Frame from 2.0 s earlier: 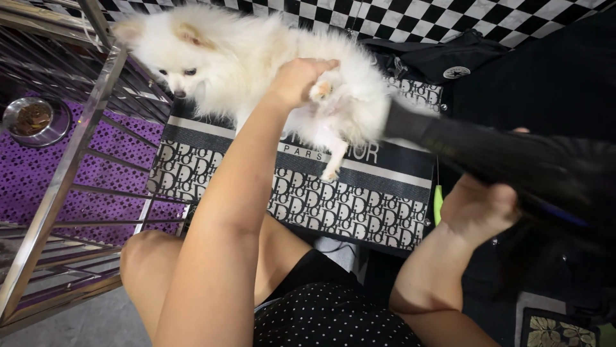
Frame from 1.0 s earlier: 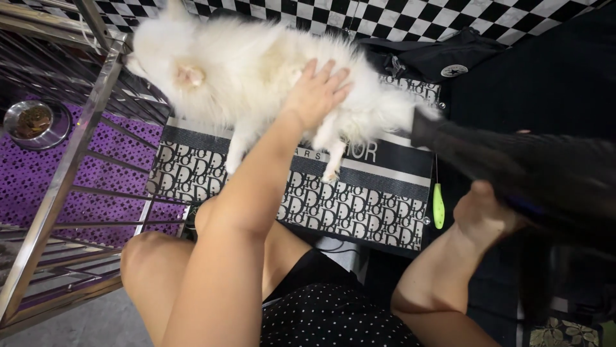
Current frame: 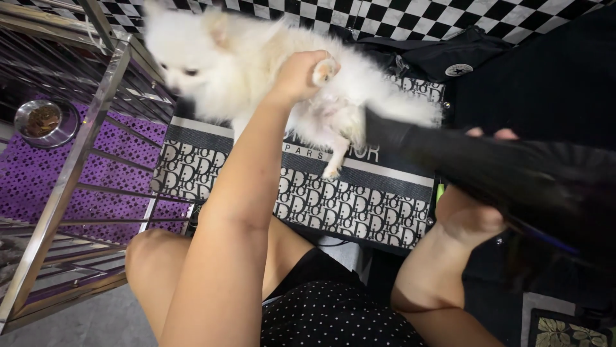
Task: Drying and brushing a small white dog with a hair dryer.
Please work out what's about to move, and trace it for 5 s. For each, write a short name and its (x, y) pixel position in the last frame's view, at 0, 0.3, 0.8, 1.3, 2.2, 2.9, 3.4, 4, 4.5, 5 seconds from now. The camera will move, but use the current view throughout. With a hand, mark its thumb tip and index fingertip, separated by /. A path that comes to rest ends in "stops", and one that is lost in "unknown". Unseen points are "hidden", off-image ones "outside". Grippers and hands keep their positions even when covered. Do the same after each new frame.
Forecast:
black hair dryer: (520, 181) (518, 180) (523, 175) (523, 175) (539, 174) (549, 174) (549, 173) (549, 173) (534, 178) (531, 181)
left hand: (325, 80)/(332, 65) (330, 80)/(333, 68) (332, 82)/(332, 71) (326, 89)/(333, 74) (312, 85)/(331, 62) (314, 86)/(329, 67) (328, 119)/(350, 119) (306, 92)/(308, 69) (297, 83)/(296, 74) (300, 80)/(283, 41)
right hand: (487, 209)/(522, 158) (482, 212)/(530, 154) (504, 206)/(530, 164) (500, 208)/(540, 159) (488, 184)/(538, 151) (497, 186)/(540, 150) (497, 185)/(529, 156) (498, 185)/(535, 147) (476, 196)/(513, 148) (470, 193)/(516, 151)

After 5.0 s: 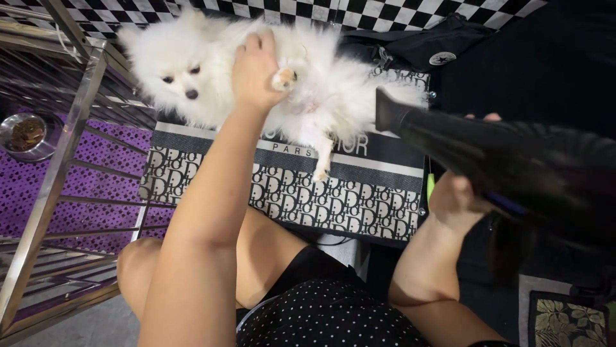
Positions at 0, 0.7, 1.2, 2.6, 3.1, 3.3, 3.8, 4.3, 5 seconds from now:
black hair dryer: (520, 169) (501, 174) (505, 172) (526, 159) (522, 156) (501, 160) (444, 163) (379, 154) (305, 187)
left hand: (287, 78)/(267, 39) (308, 73)/(269, 42) (324, 112)/(339, 50) (327, 81)/(335, 36) (361, 111)/(333, 53) (362, 149)/(361, 124) (284, 155)/(283, 143) (233, 116)/(225, 106) (204, 76)/(188, 45)
right hand: (459, 184)/(504, 139) (426, 196)/(470, 142) (448, 183)/(497, 139) (477, 167)/(519, 143) (456, 165)/(499, 138) (447, 190)/(477, 136) (372, 186)/(406, 127) (312, 185)/(346, 122) (241, 212)/(264, 133)

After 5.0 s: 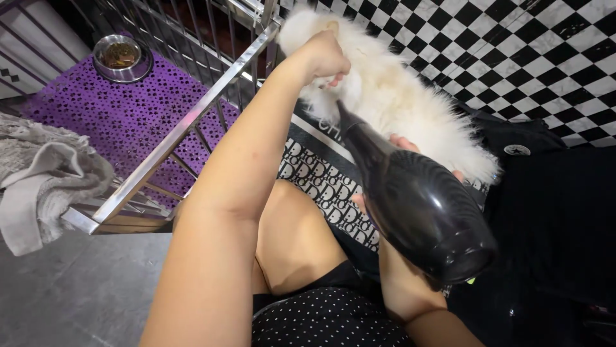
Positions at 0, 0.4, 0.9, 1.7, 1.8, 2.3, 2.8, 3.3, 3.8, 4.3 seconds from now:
black hair dryer: (419, 202) (412, 204) (480, 176) (495, 178) (503, 181) (519, 203) (552, 208) (595, 235) outside (613, 272)
small fluffy white dog: (385, 96) (396, 100) (376, 94) (386, 104) (390, 106) (398, 114) (389, 106) (378, 124) (381, 142) (377, 150)
left hand: (343, 71)/(339, 40) (349, 72)/(348, 77) (322, 110)/(310, 101) (330, 118)/(314, 107) (330, 122)/(315, 115) (314, 136)/(316, 116) (317, 136)/(312, 123) (307, 121)/(315, 111) (312, 156)/(322, 148) (306, 163)/(317, 160)
right hand: (349, 198)/(397, 142) (349, 200)/(388, 141) (403, 184)/(445, 137) (428, 199)/(464, 151) (445, 204)/(478, 157) (474, 231)/(518, 178) (504, 229)/(552, 186) (605, 280)/(591, 222) (589, 243)/(588, 209) outside

